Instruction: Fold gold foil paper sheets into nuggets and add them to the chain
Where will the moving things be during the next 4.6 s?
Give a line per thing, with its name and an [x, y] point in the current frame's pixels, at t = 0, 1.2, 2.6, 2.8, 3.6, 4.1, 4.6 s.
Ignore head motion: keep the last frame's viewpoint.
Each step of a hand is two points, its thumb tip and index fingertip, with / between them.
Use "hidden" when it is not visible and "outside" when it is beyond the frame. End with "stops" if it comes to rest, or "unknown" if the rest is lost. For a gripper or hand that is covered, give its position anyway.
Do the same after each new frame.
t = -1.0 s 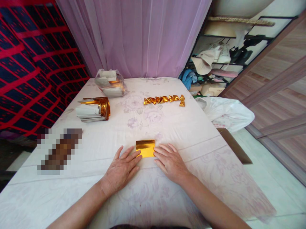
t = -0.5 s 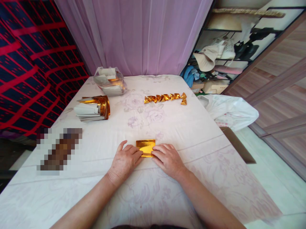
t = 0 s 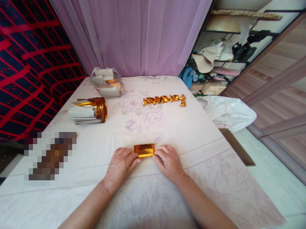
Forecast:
left hand: [140, 159]/[138, 158] [148, 170]/[151, 160] stops

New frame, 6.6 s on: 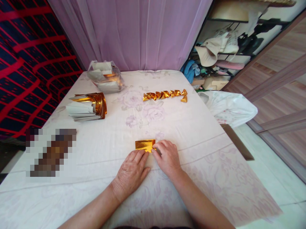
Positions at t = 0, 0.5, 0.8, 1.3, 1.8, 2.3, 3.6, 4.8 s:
left hand: [150, 167]/[149, 154] [143, 167]/[143, 155] [140, 167]/[140, 155] [137, 167]/[137, 156] [140, 165]/[140, 154] [144, 165]/[145, 153] [136, 151]/[135, 143] [131, 155]/[135, 156]
right hand: [153, 149]/[153, 149] [153, 149]/[153, 149] [154, 149]/[153, 149] [154, 149]/[153, 149] [153, 149]/[153, 149] [147, 151]/[148, 152] [156, 149]/[154, 140] [160, 153]/[156, 152]

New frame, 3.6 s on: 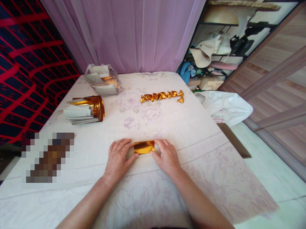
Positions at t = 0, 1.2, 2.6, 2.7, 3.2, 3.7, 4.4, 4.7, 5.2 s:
left hand: [135, 153]/[134, 145] [129, 157]/[134, 157] [148, 175]/[149, 159] [147, 172]/[147, 159] [144, 164]/[147, 160] [144, 164]/[147, 159] [143, 163]/[147, 154] [144, 165]/[148, 155] [147, 168]/[148, 154]
right hand: [154, 150]/[153, 142] [159, 154]/[155, 153] [155, 147]/[155, 149] [155, 148]/[155, 148] [165, 155]/[155, 151] [158, 162]/[153, 155] [154, 149]/[154, 152] [154, 148]/[156, 151] [153, 146]/[156, 151]

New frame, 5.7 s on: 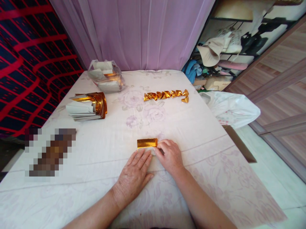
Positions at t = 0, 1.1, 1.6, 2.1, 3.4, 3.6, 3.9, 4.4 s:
right hand: [155, 146]/[157, 151] [157, 148]/[157, 150] [158, 148]/[158, 150] [158, 148]/[158, 149] [155, 151]/[156, 148] [156, 151]/[156, 148] [158, 152]/[156, 148] [159, 147]/[156, 148]

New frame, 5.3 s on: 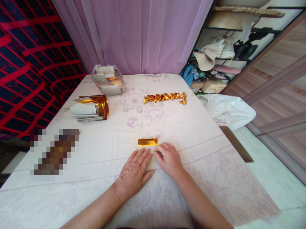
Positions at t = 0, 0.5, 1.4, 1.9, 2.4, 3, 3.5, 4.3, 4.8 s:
left hand: [154, 171]/[152, 155] [148, 171]/[146, 156] [147, 168]/[146, 154] [150, 169]/[149, 153] [149, 167]/[148, 153] [150, 169]/[149, 153] [147, 167]/[149, 156] [141, 156]/[143, 148] [141, 156]/[143, 154]
right hand: [156, 151]/[156, 154] [157, 152]/[155, 153] [157, 151]/[155, 154] [152, 150]/[149, 150] [157, 149]/[154, 147] [152, 152]/[154, 154] [160, 151]/[158, 146] [159, 151]/[156, 148] [159, 149]/[157, 148]

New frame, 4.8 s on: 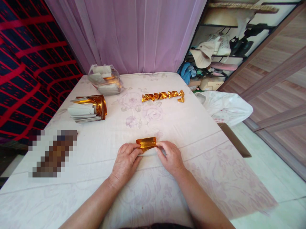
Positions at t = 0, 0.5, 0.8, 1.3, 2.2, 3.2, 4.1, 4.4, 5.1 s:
gold foil paper sheet: [147, 145] [148, 148] [151, 147] [148, 148] [142, 148] [144, 147] [144, 149] [146, 146] [144, 151]
left hand: [140, 155]/[142, 153] [139, 155]/[142, 156] [141, 157]/[146, 153] [142, 153]/[137, 152] [135, 148]/[129, 146] [145, 164]/[146, 151] [146, 163]/[143, 147] [151, 173]/[146, 147] [135, 149]/[135, 136]
right hand: [158, 148]/[156, 147] [160, 147]/[157, 138] [162, 146]/[159, 137] [158, 146]/[156, 137] [158, 147]/[157, 148] [148, 153]/[143, 149] [147, 156]/[142, 146] [153, 148]/[147, 150] [154, 149]/[151, 148]

